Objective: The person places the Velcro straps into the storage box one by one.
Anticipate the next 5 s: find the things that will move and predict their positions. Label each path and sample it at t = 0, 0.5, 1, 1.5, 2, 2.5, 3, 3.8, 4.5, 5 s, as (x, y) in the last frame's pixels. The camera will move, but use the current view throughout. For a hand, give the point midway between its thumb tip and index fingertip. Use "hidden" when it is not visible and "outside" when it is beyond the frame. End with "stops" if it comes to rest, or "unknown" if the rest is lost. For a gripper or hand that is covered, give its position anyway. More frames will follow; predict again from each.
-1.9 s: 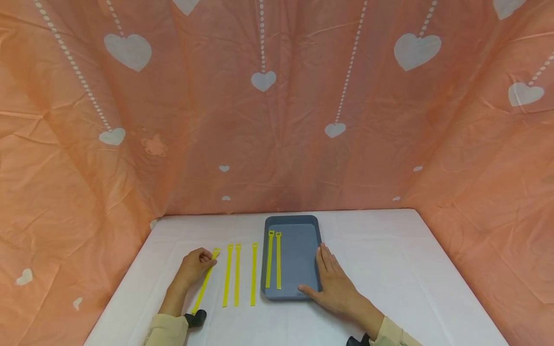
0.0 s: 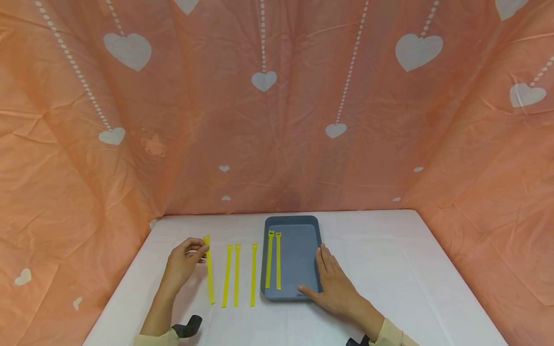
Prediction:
yellow Velcro strap: (210, 270) (228, 257) (245, 249) (263, 252) (272, 254) (279, 252) (283, 253) (288, 254) stops
left hand: (203, 246) (218, 233) (236, 228) (254, 230) (264, 233) (272, 232) (277, 232) (283, 234) (284, 238) (283, 241)

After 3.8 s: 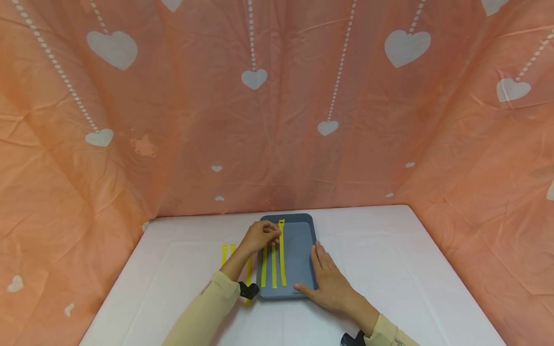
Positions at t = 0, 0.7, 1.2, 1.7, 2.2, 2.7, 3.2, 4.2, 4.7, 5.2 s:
left hand: (277, 233) (278, 236) (278, 239) (277, 241) (275, 241) (276, 239) (277, 235) (237, 232) (223, 243) (219, 253)

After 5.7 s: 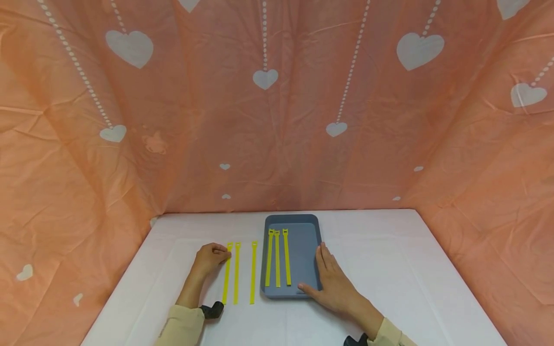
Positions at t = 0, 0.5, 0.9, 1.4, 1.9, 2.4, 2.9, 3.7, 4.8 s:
yellow Velcro strap: (227, 274) (227, 273) (224, 274) (222, 274) (222, 273) (222, 272) (219, 271) (215, 265) (231, 253)
left hand: (225, 254) (225, 256) (224, 256) (224, 255) (224, 253) (223, 253) (220, 252) (218, 247) (224, 232)

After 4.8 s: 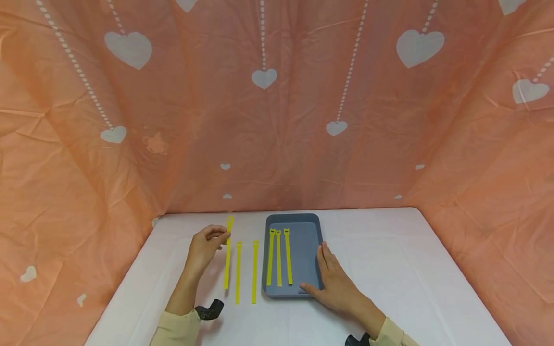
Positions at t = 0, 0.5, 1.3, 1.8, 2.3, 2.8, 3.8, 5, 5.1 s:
yellow Velcro strap: (229, 253) (243, 242) (275, 240) (286, 243) (294, 246) (299, 249) (298, 253) stops
left hand: (225, 232) (236, 222) (266, 220) (278, 223) (287, 227) (292, 232) (292, 238) stops

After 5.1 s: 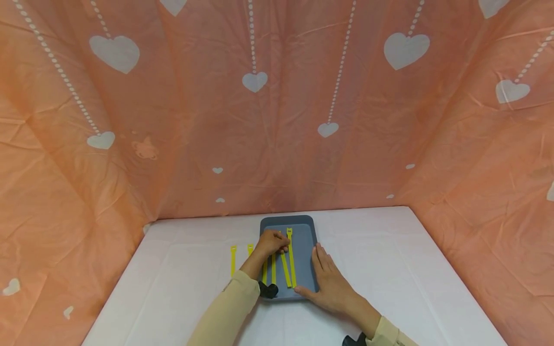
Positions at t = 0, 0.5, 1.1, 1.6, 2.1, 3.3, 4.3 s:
left hand: (286, 243) (286, 243) (287, 241) (284, 236) (269, 232) (230, 249) (227, 256)

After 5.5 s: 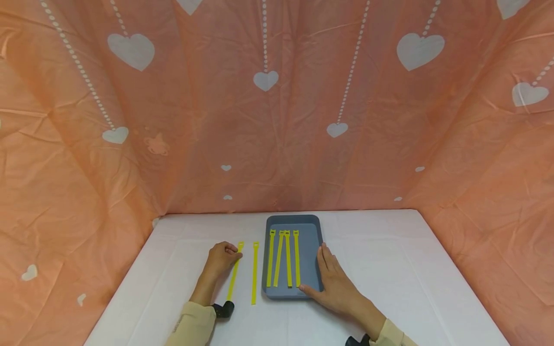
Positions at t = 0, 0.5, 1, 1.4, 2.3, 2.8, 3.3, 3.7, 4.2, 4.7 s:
yellow Velcro strap: (235, 273) (232, 272) (233, 270) (233, 270) (236, 265) (239, 258) (246, 251) (256, 244) (274, 243) (288, 243)
left hand: (234, 254) (234, 255) (233, 254) (233, 252) (236, 248) (236, 241) (242, 233) (254, 228) (272, 228) (286, 228)

